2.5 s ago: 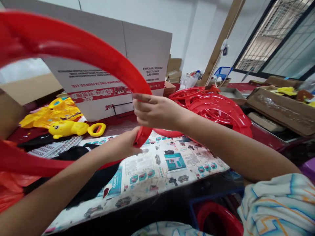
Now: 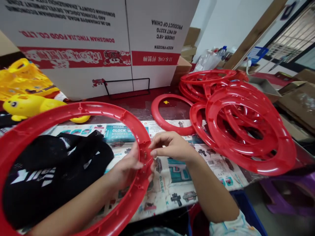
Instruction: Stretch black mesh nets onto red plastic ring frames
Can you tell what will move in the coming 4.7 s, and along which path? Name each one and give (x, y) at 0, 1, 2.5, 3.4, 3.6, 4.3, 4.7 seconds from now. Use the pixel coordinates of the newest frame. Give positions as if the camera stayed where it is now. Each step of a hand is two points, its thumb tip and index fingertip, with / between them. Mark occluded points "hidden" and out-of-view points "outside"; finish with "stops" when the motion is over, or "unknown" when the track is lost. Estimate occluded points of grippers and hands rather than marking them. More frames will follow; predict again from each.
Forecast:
large red plastic ring frame: (71, 176) (75, 173) (84, 173) (86, 179) (83, 176) (88, 174) (93, 175)
left hand: (145, 162)/(151, 144) (153, 174)/(150, 142) (155, 166)/(152, 151) (154, 160)/(148, 146) (155, 167)/(151, 149) (153, 159)/(154, 152) (155, 165)/(152, 152)
right hand: (150, 155)/(150, 149) (147, 156)/(146, 159) (145, 157)/(146, 156) (142, 151)/(143, 148) (143, 153)/(144, 152) (144, 159)/(147, 156) (143, 160)/(144, 155)

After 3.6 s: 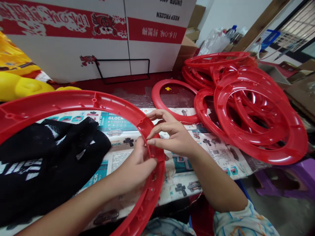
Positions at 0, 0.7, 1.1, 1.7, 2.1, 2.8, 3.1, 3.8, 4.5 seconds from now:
large red plastic ring frame: (76, 169) (82, 166) (88, 168) (90, 175) (88, 170) (88, 167) (89, 168) (89, 173) (84, 178)
thin wire strand: hidden hidden hidden hidden hidden (182, 143) (186, 145) (181, 132) (176, 118)
left hand: (160, 157)/(155, 138) (159, 149)/(159, 141) (161, 155)/(157, 141) (155, 151)/(149, 138) (162, 160)/(152, 140) (168, 167)/(159, 148) (170, 164)/(161, 144) (170, 176)/(164, 151) (156, 158)/(151, 148)
right hand: (147, 142)/(149, 141) (150, 149)/(153, 145) (148, 150)/(150, 145) (145, 147)/(147, 144) (145, 147)/(149, 136) (153, 153)/(154, 156) (154, 150)/(157, 151) (154, 150)/(157, 148) (175, 101)/(176, 109)

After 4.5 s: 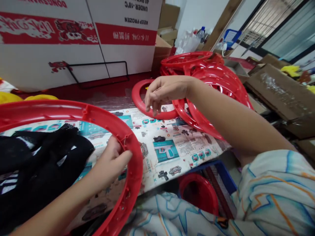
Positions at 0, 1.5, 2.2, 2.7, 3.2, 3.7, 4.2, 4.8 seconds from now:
large red plastic ring frame: (66, 172) (67, 166) (63, 169) (60, 170) (63, 172) (66, 167) (68, 167) (72, 168)
thin wire strand: (148, 111) (155, 97) (157, 102) (163, 98) (162, 106) (157, 110) (159, 111) (160, 120)
left hand: (136, 149)/(131, 141) (139, 161)/(133, 146) (134, 149)/(130, 139) (139, 161)/(135, 141) (139, 164)/(137, 146) (133, 148)/(132, 139) (133, 149)/(133, 141) (135, 156)/(135, 149)
right hand: (143, 97)/(147, 104) (121, 145)/(122, 142) (120, 145)/(121, 142) (123, 145)/(123, 144) (122, 146)/(124, 146) (120, 143)/(123, 145) (119, 143)/(123, 145) (127, 149)/(128, 151)

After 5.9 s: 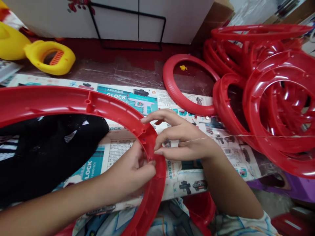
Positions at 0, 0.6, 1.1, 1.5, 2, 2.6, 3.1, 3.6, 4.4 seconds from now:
large red plastic ring frame: (78, 167) (83, 163) (83, 158) (85, 159) (87, 160) (89, 161) (82, 160) (87, 154) (98, 155)
thin wire strand: (204, 138) (197, 139) (196, 143) (200, 137) (202, 135) (202, 160) (196, 188) (188, 181) (206, 168)
left hand: (160, 161)/(158, 147) (164, 166)/(160, 152) (164, 158)/(163, 150) (168, 177)/(165, 146) (168, 168)/(166, 150) (167, 165)/(163, 155) (157, 172)/(159, 169) (160, 165)/(164, 155) (160, 168)/(160, 154)
right hand: (156, 151)/(156, 151) (151, 153)/(153, 156) (149, 147)/(152, 147) (149, 146)/(152, 146) (154, 152)/(155, 150) (154, 160)/(157, 160) (149, 154)/(135, 149) (152, 151)/(145, 144) (157, 149)/(153, 152)

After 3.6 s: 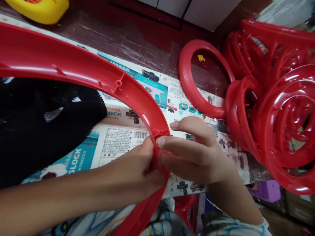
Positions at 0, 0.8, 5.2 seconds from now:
large red plastic ring frame: (79, 144) (94, 148) (96, 160)
thin wire strand: (214, 205) (225, 183) (224, 132)
right hand: (163, 152)/(158, 143) (166, 150)/(161, 152) (168, 156)/(162, 170)

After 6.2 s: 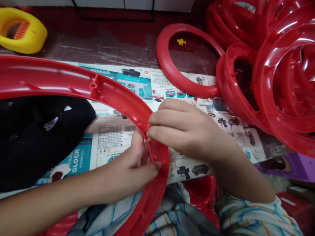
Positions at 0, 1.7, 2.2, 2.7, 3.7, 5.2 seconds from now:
large red plastic ring frame: (79, 154) (28, 181) (86, 166) (103, 159) (32, 178) (58, 165)
left hand: (164, 158)/(159, 132) (167, 167)/(165, 148) (164, 159)/(154, 161) (166, 177)/(154, 165) (163, 163)/(164, 139) unknown
right hand: (154, 128)/(152, 136) (154, 132)/(154, 136) (152, 132)/(154, 127) (147, 132)/(159, 126) (159, 131)/(157, 135) (156, 133)/(165, 138)

